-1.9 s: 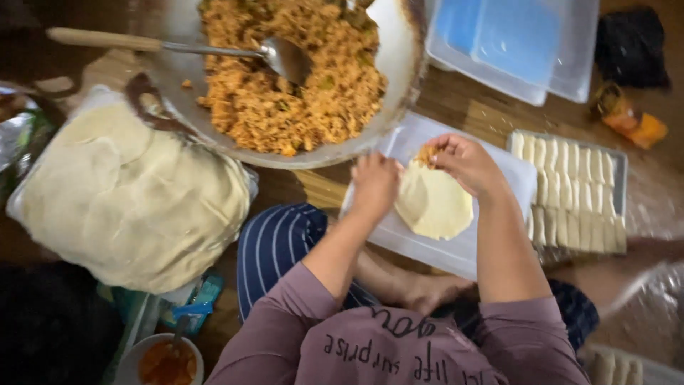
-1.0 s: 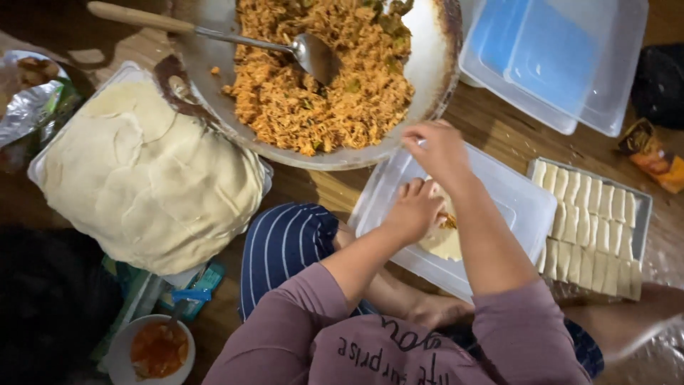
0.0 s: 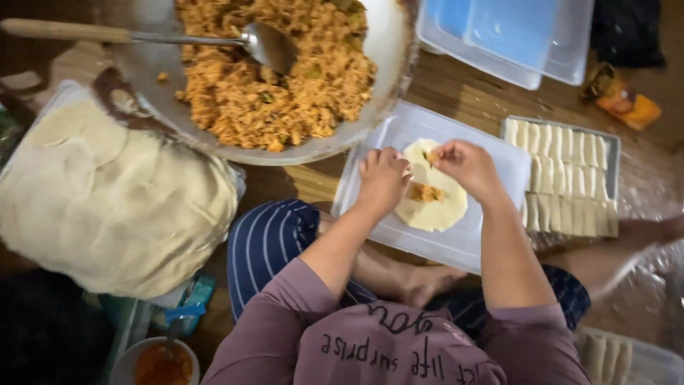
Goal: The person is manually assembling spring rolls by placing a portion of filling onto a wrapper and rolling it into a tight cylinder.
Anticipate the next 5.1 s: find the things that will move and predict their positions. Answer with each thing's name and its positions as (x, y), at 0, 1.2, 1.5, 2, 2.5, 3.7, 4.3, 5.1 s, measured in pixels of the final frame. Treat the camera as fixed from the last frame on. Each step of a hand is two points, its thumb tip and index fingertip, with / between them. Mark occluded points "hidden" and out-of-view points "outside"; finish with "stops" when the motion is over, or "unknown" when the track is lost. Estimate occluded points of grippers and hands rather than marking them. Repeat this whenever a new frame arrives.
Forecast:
round spring roll wrapper: (432, 188) (416, 186) (410, 185) (431, 183) (437, 186) (430, 181) (443, 180) (438, 178)
left hand: (408, 181)/(406, 170) (410, 193)/(407, 180) (398, 181)/(395, 172) (407, 182)/(403, 181) (409, 221)/(408, 212) (392, 204)/(391, 197) (425, 214)/(428, 200) (420, 209)/(422, 191)
right hand: (430, 167)/(432, 156) (377, 98)/(377, 96) (372, 87)/(371, 84) (441, 175)/(441, 165) (455, 210)/(453, 205) (419, 216)/(416, 201) (465, 207)/(464, 205) (438, 210)/(440, 195)

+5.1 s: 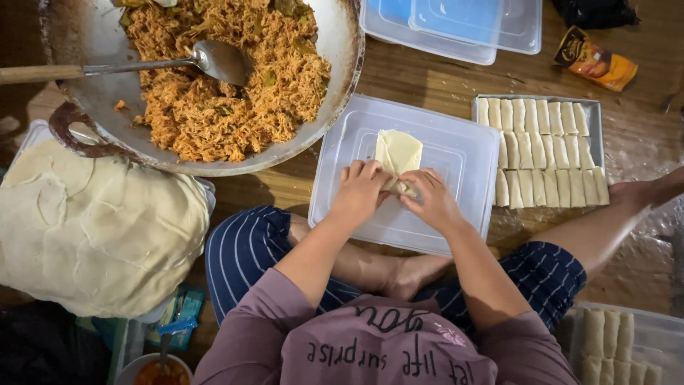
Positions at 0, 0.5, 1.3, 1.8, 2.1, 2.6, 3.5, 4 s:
round spring roll wrapper: (399, 164) (402, 153) (397, 179) (400, 173) (403, 172) (404, 159) (393, 168) (516, 163)
left hand: (388, 197)/(387, 179) (393, 173)/(388, 158) (381, 190)/(381, 183) (383, 191)/(387, 178) (385, 180)/(385, 164) (390, 148)/(385, 151) (344, 141)/(406, 154) (423, 188)/(452, 205)
right hand: (403, 195)/(401, 180) (412, 168)/(411, 164) (412, 201)/(411, 192) (412, 196)/(406, 175) (422, 189)/(420, 172) (418, 171)/(416, 156) (387, 201)/(412, 151) (542, 159)/(523, 151)

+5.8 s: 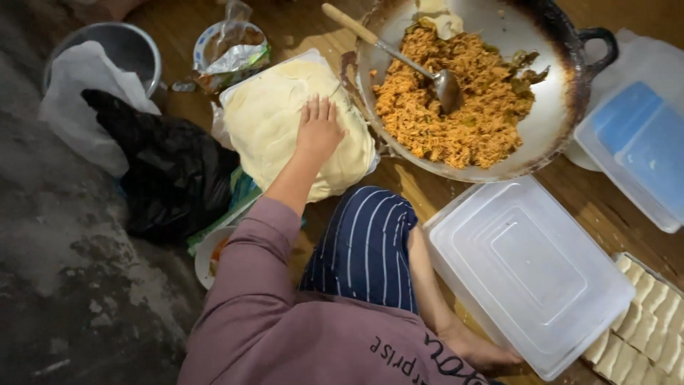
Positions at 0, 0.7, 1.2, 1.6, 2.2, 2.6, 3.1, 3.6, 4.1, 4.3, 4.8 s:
round spring roll wrapper: hidden (331, 139) (374, 211) (500, 340) (580, 308) (565, 266) (529, 265) (506, 251) (511, 241) (511, 246) (528, 258)
portion of orange shredded filling: hidden hidden hidden hidden hidden hidden hidden hidden (515, 148) (525, 153) (528, 266)
left hand: (344, 134)/(330, 105) (344, 143)/(347, 140) (377, 197)/(377, 194) (493, 297)/(494, 301) (576, 266)/(572, 269) (529, 276)/(529, 273) (505, 277)/(510, 251) (511, 230)/(513, 219) (510, 227)/(511, 215) (509, 227)/(509, 216) (517, 234)/(520, 231)

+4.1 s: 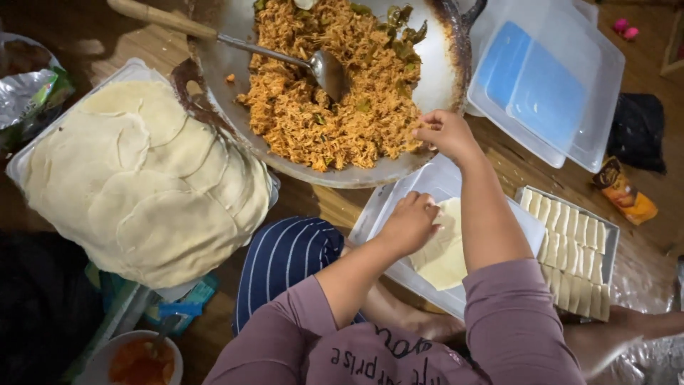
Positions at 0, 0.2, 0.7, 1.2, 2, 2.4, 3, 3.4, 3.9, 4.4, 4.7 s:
round spring roll wrapper: (441, 245) (443, 249) (461, 254) (465, 256) (462, 261) (450, 253) (461, 252) (460, 252) (460, 247) stops
portion of orange shredded filling: (417, 133) (429, 138) (461, 257) (462, 263) (462, 261) (454, 255) (452, 260) (448, 261) (454, 261) hidden hidden
left hand: (436, 229)/(433, 214) (435, 229)/(431, 214) (444, 233)/(446, 227) (452, 268)/(447, 250) (450, 252)/(445, 247) (435, 239)/(431, 235) (443, 262)/(440, 253) (443, 261)/(442, 254) (428, 269)/(422, 266) (432, 251)/(432, 243) (423, 258)/(424, 250)
right hand: (417, 135)/(422, 122) (430, 137)/(433, 128) (457, 258)/(462, 247) (472, 270)/(474, 257) (469, 202)/(468, 190) (446, 193)/(446, 186) (455, 279)/(460, 256) (457, 273)/(460, 264) (453, 291)/(457, 289) (466, 261)/(464, 257) (445, 270)/(449, 257)

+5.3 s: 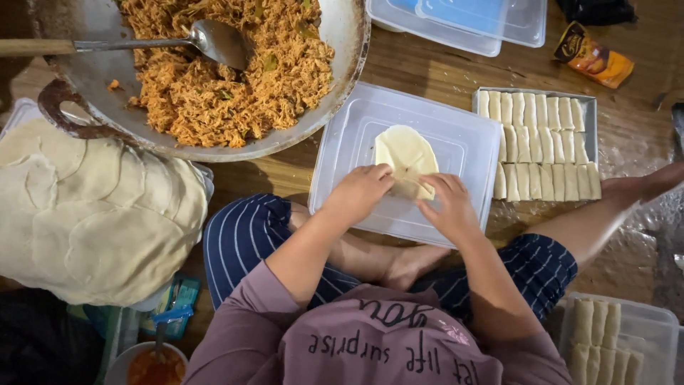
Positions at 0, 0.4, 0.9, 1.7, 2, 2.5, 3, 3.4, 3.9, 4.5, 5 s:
round spring roll wrapper: (405, 163) (405, 161) (399, 158) (399, 153) (396, 153) (399, 155) (409, 148) (410, 146) (415, 138) (425, 127) (426, 130)
left hand: (377, 193)/(387, 186) (400, 210)/(401, 184) (387, 186)/(385, 174) (383, 202)/(383, 185) (383, 204)/(383, 183) (387, 185)/(383, 174) (391, 175)/(389, 160) (395, 149)/(396, 145) (395, 144)/(396, 128) (406, 135)/(411, 117) (392, 104)/(435, 118)
right hand: (419, 202)/(421, 179) (421, 191)/(420, 188) (405, 193)/(403, 185) (395, 167)/(398, 166) (395, 165)/(401, 164) (400, 198)/(401, 178) (413, 176)/(416, 168) (424, 153)/(419, 150) (430, 152)/(431, 140) (432, 136)/(437, 116) (414, 172)/(443, 112)

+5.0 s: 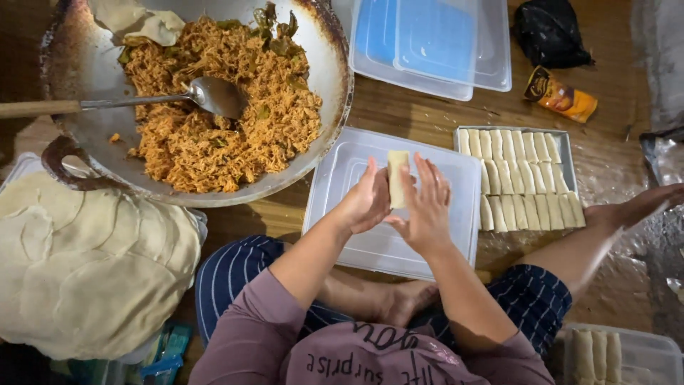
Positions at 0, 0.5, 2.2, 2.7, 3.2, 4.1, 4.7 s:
round spring roll wrapper: (399, 179) (470, 191) hidden hidden hidden hidden hidden
round spring roll wrapper: hidden hidden hidden (36, 334) (57, 347) (392, 359) (402, 295)
left hand: (365, 156)/(409, 164) (414, 196)/(445, 208) (56, 326)/outside (63, 336)/(17, 353) (41, 372)/(35, 353) (380, 352)/(377, 339) (381, 266)/(378, 266)
right hand: (389, 220)/(411, 163) (497, 180)/(482, 175) unknown

